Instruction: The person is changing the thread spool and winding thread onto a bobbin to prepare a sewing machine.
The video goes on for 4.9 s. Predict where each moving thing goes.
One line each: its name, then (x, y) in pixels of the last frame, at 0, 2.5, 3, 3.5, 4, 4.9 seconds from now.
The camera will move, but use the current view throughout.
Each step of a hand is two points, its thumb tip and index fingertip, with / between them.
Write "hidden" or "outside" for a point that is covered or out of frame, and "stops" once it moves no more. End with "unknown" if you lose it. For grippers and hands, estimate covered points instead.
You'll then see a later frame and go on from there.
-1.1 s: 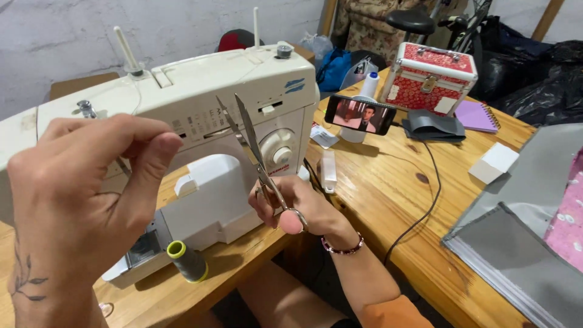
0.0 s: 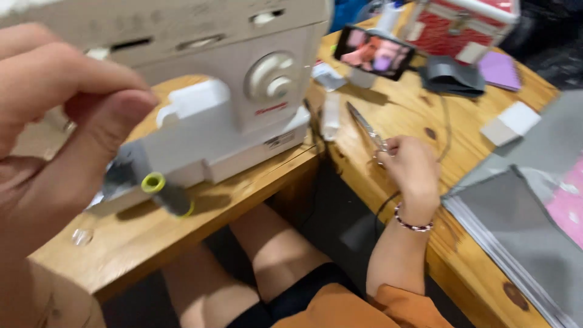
metal scissors: (375, 138) (369, 127) stops
left hand: (141, 146)/(146, 156) (105, 213)/(63, 196) (58, 245)/(48, 233) (80, 253)/(54, 239) (171, 252)/(147, 210) (113, 245)/(109, 238)
right hand: (382, 157)/(385, 161) outside/(453, 11) (353, 124)/(351, 115) (330, 127)/(328, 127) (177, 263)/(153, 258) outside

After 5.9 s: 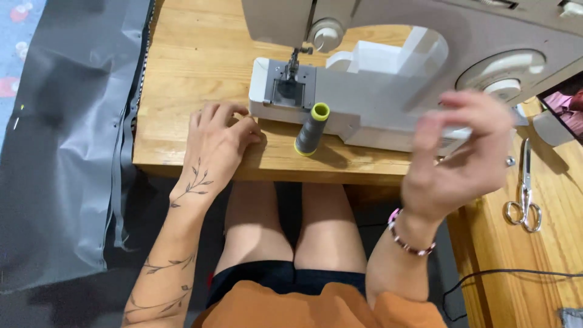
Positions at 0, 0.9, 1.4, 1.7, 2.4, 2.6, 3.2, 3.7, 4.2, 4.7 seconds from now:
strand of grey thread: hidden (430, 71) outside outside outside outside outside outside outside outside
left hand: (258, 135)/(255, 133) (397, 70)/(409, 75) outside outside outside outside outside outside outside outside
right hand: (439, 109)/(440, 115) (459, 59)/(463, 63) outside outside outside outside outside outside outside outside

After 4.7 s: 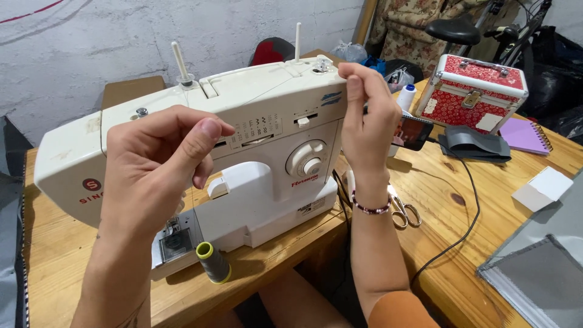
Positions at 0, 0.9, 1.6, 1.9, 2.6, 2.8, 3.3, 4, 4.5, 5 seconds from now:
strand of grey thread: (273, 93) (287, 104) (287, 125) (284, 112) (280, 106) (281, 105) (282, 108) (283, 106) stops
left hand: (217, 123)/(230, 134) (241, 147)/(252, 152) (264, 167)/(265, 180) (243, 156)/(247, 168) (241, 143)/(235, 182) (242, 142)/(232, 182) (246, 148)/(242, 182) (252, 148)/(244, 184) stops
right hand: (355, 76)/(340, 68) (337, 104)/(342, 94) (295, 101)/(298, 89) (351, 90)/(349, 82) (334, 85)/(332, 76) stops

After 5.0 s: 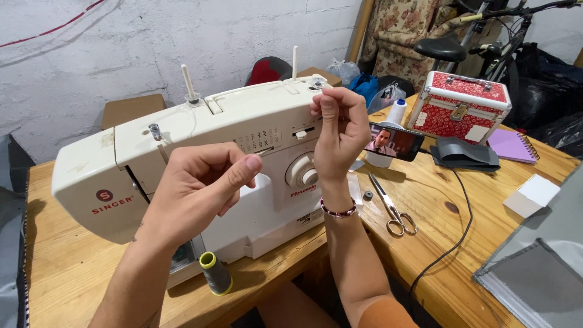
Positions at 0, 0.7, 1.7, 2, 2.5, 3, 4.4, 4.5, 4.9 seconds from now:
right hand: (328, 98)/(325, 93) (353, 95)/(346, 92) (348, 97)/(343, 94) stops

